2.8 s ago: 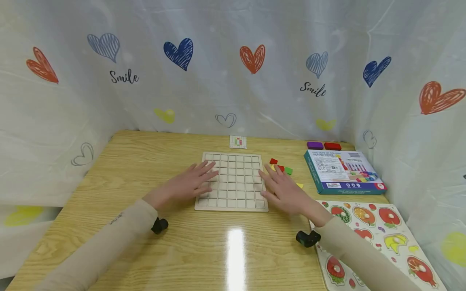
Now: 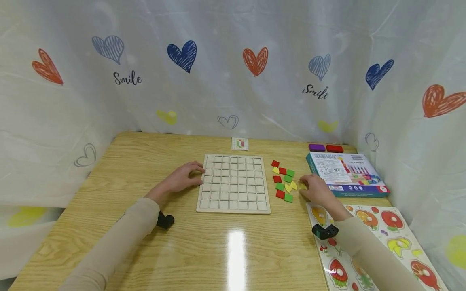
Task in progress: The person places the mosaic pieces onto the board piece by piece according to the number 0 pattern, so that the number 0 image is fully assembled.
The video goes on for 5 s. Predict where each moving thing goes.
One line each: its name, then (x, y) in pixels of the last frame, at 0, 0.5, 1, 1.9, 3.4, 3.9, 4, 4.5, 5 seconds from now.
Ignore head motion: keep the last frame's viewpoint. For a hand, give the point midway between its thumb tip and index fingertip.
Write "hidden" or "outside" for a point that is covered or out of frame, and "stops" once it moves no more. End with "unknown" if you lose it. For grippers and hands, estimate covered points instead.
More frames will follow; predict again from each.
yellow triangular mosaic piece: (301, 188) (303, 186) (300, 188) (298, 187) (225, 166) stops
right hand: (299, 186) (300, 186) (297, 189) (297, 187) (224, 165) (224, 165) (224, 165) (237, 163) (268, 177)

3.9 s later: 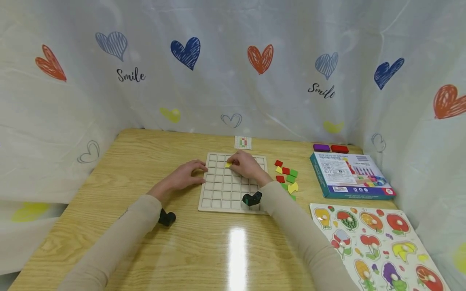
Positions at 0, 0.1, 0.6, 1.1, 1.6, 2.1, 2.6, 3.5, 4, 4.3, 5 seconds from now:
right hand: (227, 164) (227, 164) (240, 162) (271, 177) (291, 182) (291, 185) stops

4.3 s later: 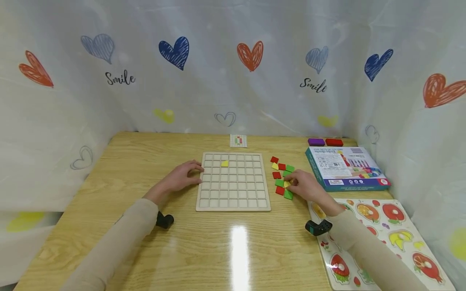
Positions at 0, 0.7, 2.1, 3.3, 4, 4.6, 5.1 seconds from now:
yellow triangular mosaic piece: (287, 184) (288, 183) hidden (239, 164) stops
right hand: (284, 184) (286, 185) (270, 169) (237, 164) (237, 163) (271, 155) (275, 155)

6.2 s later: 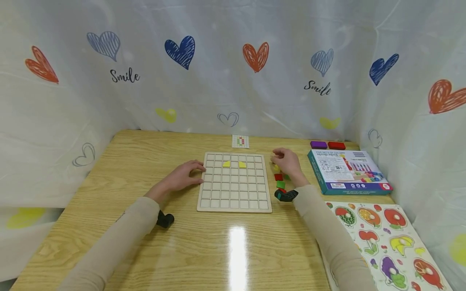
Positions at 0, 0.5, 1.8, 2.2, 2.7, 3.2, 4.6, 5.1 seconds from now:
red square mosaic piece: hidden (276, 161) (239, 158) (236, 160) (235, 164) stops
right hand: (270, 155) (273, 159) (237, 159) (233, 161) (232, 163) (232, 163) (253, 158) (285, 168)

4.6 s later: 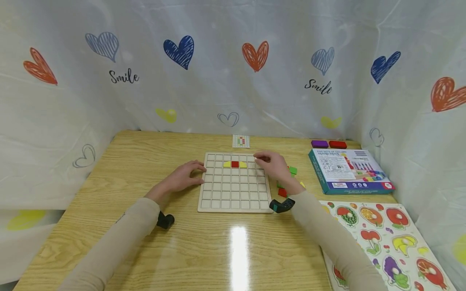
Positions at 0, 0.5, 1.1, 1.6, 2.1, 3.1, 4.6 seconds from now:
red square mosaic piece: (285, 169) (285, 169) (285, 169) (285, 169) (285, 169) (285, 164) (248, 170)
right hand: (253, 158) (286, 167) (296, 174) (296, 176) (290, 168) (281, 164) (247, 170)

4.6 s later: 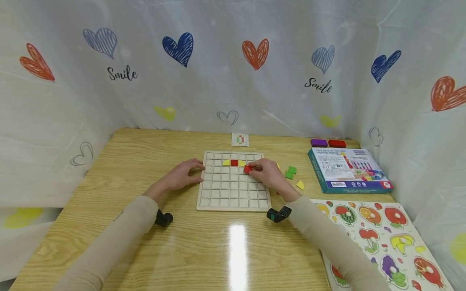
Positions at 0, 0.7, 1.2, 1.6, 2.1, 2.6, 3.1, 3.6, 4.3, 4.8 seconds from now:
right hand: (247, 169) (242, 169) (242, 170) (242, 170) (258, 165) (282, 173) (280, 190) (277, 191) (281, 190) (280, 188)

